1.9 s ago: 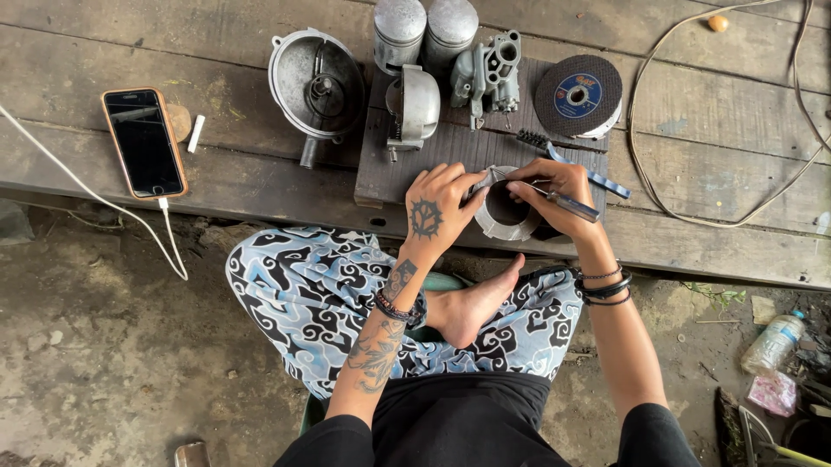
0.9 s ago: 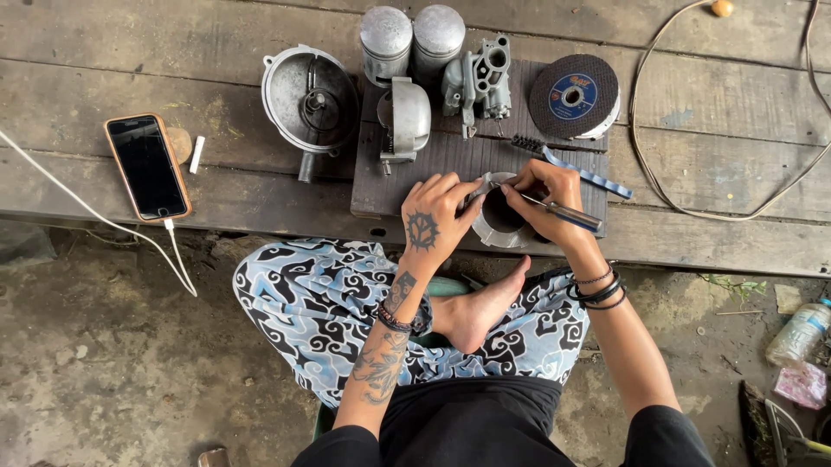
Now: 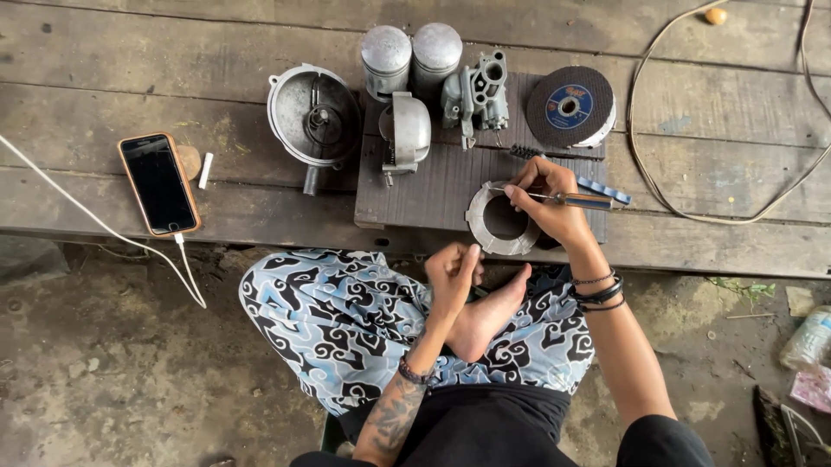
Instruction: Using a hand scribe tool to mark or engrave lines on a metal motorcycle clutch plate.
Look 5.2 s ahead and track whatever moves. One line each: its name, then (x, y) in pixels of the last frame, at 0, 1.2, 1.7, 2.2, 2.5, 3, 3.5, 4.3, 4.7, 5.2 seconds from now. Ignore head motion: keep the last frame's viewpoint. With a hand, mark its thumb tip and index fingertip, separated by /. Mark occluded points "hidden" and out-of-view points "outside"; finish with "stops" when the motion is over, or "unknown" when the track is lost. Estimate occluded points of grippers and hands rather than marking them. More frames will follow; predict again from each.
hand scribe tool with dark handle: (565, 198) (569, 214) (570, 220) (569, 224) (567, 229) (567, 238) (561, 242) (555, 246) (544, 239) (545, 236)
ring-shaped metal clutch plate: (504, 218) (507, 237) (508, 238) (507, 242) (508, 238) (507, 231) (503, 228) stops
left hand: (477, 242)/(482, 264) (470, 245)/(454, 248) (478, 240)/(453, 235) (474, 244)/(457, 238) (481, 254)/(479, 288) (490, 214)/(489, 212) (483, 209)/(485, 211) (482, 208)/(485, 209) (483, 205)/(485, 208) (483, 201)/(485, 205)
right hand: (510, 186)/(521, 193) (509, 202)/(522, 206) (510, 208)/(521, 212) (510, 211)/(521, 213) (509, 216)/(520, 217) (511, 215)/(512, 208) (508, 216)/(510, 211) (508, 217)/(510, 213) (502, 209)/(506, 207) (503, 206)/(506, 203)

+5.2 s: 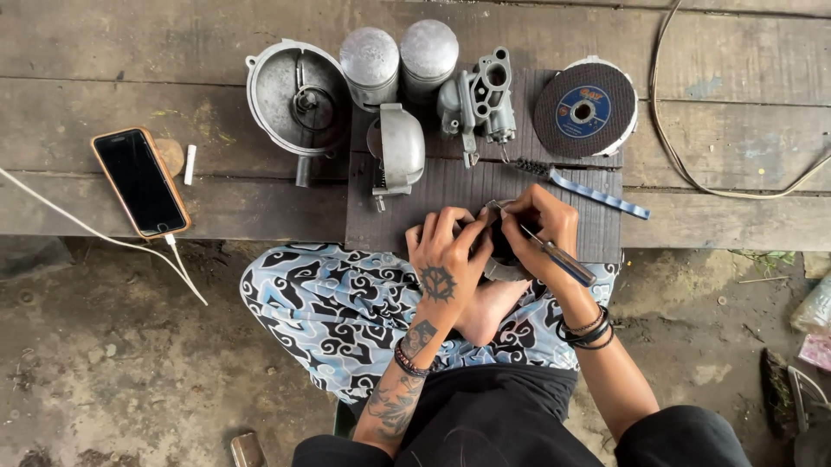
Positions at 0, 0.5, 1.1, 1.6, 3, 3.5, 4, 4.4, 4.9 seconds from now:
hand scribe tool with dark handle: (553, 253) (558, 258) (546, 243) (543, 228) (549, 213) (544, 206) (545, 208) (542, 209) (539, 216)
ring-shaped metal clutch plate: (504, 240) (503, 235) (496, 218) (498, 200) (499, 184) (495, 189) (494, 191) stops
left hand: (484, 216)/(486, 220) (483, 213)/(484, 217) (478, 205)/(480, 208) (480, 198)/(481, 194) (482, 181)/(485, 166) (480, 187)/(486, 169) (480, 185)/(479, 176) stops
right hand: (507, 212)/(511, 212) (510, 218)/(513, 218) (500, 209)/(507, 204) (502, 193)/(511, 193) (509, 183)/(518, 178) (503, 179)/(513, 175) (505, 181)/(512, 177) (500, 184)/(509, 181) (499, 188)/(510, 185)

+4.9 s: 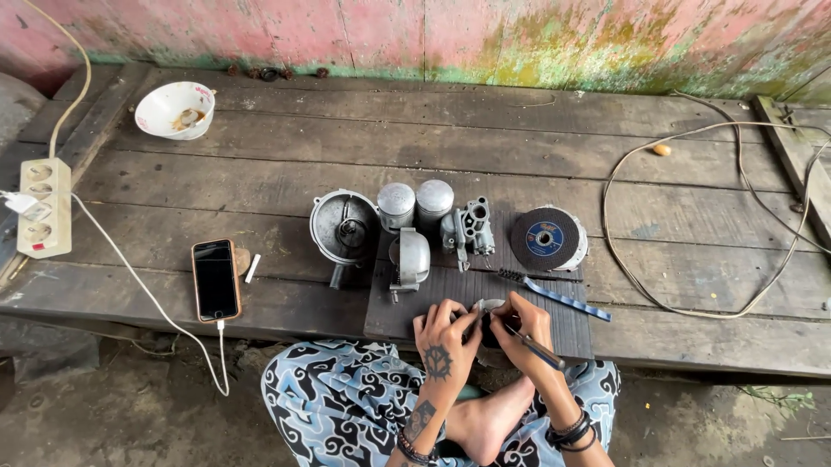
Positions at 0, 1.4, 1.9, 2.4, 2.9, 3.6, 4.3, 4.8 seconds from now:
hand scribe tool with dark handle: (531, 345) (536, 362) (532, 356) (539, 370) (530, 356) (538, 367) (547, 375) (541, 368)
ring-shaped metal clutch plate: (490, 326) (493, 341) (492, 344) (495, 347) (494, 348) stops
left hand: (476, 321)/(479, 308) (474, 322)/(474, 326) (474, 323)/(475, 330) (475, 323)/(477, 331) (475, 325)/(478, 331) (475, 327)/(477, 335) stops
right hand: (496, 321)/(504, 318) (498, 326)/(502, 330) (495, 324)/(500, 328) (500, 332)/(504, 336) (495, 328)/(499, 329) (500, 332)/(502, 334) stops

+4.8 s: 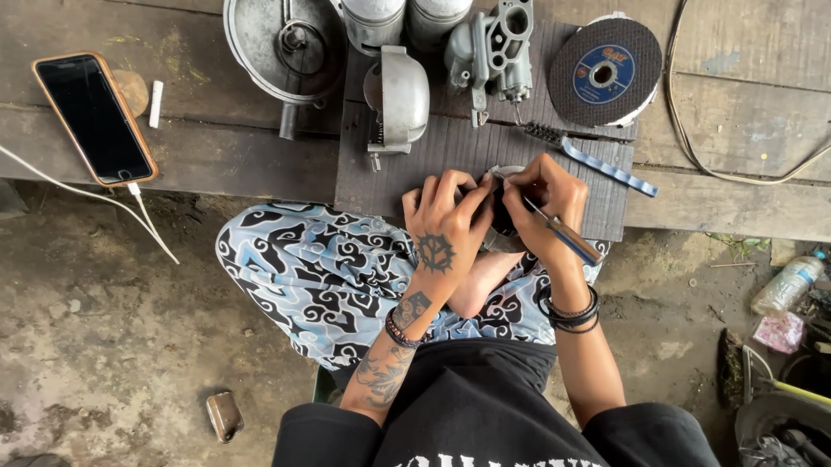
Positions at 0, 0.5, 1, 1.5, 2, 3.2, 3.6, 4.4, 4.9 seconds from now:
hand scribe tool with dark handle: (558, 227) (565, 235) (558, 232) (559, 229) (561, 238) (557, 225) (557, 234) (564, 242) (566, 245)
right hand: (514, 182)/(520, 185) (517, 187)/(522, 189) (514, 185)/(518, 189) (514, 186)/(519, 189) (518, 189)/(520, 195) (512, 184)/(516, 185) (514, 187)/(519, 189) (519, 195)/(523, 197) (522, 198)/(525, 201)

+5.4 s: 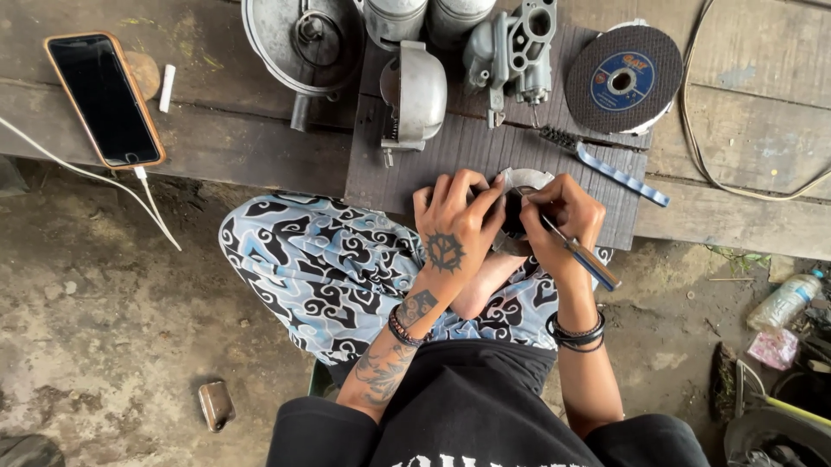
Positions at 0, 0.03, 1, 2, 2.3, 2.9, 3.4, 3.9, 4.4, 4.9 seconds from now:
hand scribe tool with dark handle: (576, 249) (575, 249) (576, 253) (589, 248) (630, 265) (527, 298) (505, 278) (549, 287) (588, 276) (575, 267)
ring-shaped metal clutch plate: (525, 211) (524, 212) (524, 212) (528, 213) (534, 219) (575, 222) (575, 222) (575, 222) (536, 194) (531, 251)
left hand: (499, 182)/(501, 188) (498, 182)/(501, 189) (500, 186)/(502, 188) (503, 182)/(503, 190) (502, 184)/(504, 185) (548, 315)/(551, 279) (527, 290)/(517, 268) (529, 256)/(526, 237) (525, 223)/(525, 233) (493, 234)/(485, 259)
right hand: (533, 198)/(538, 203) (533, 197)/(538, 201) (530, 199)/(537, 204) (537, 198)/(545, 202) (588, 220)/(595, 222) (518, 307)/(540, 322) (503, 295)/(504, 293) (538, 296)/(529, 295) (585, 264)/(579, 271) (574, 261)/(557, 262)

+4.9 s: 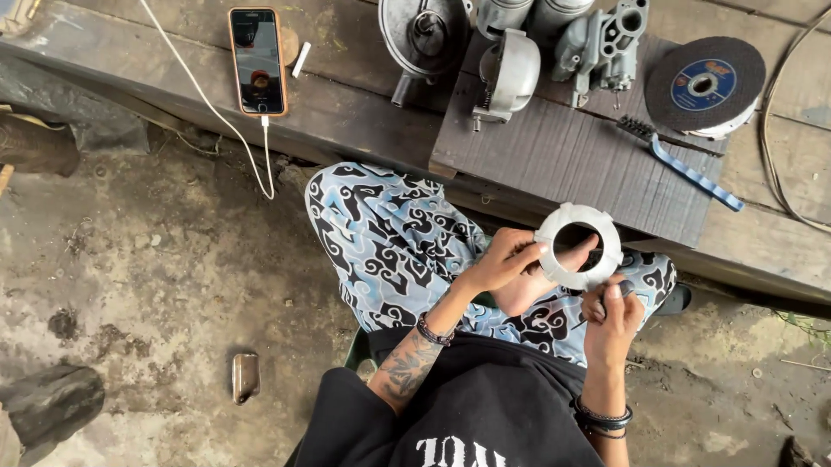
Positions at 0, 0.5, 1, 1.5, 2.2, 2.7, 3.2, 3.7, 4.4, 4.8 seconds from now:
hand scribe tool with dark handle: (615, 291) (614, 271) (593, 286) (676, 300) (655, 228) (662, 171) (656, 198) (670, 194) (651, 237) (654, 235)
ring-shaped metal clutch plate: (578, 246) (595, 221) (572, 211) (587, 205) (592, 206) (588, 200) (596, 208) (597, 206) (586, 205) (589, 204)
left hand: (542, 241)/(531, 267) (550, 246)/(541, 268) (552, 224)/(543, 254) (552, 213)/(544, 247) (548, 219)/(540, 245) (554, 220)/(544, 247) (539, 214)/(532, 250) (584, 168)/(580, 158) (583, 170)/(579, 162) (584, 174)/(580, 168)
right hand: (614, 284)/(597, 285) (614, 255)/(604, 278) (629, 260)/(587, 264) (644, 276)/(651, 287) (628, 182)/(617, 177) (617, 169)/(605, 169) (605, 174)/(609, 178) (605, 171)/(615, 181) (603, 188)/(608, 178) (604, 190)/(608, 187)

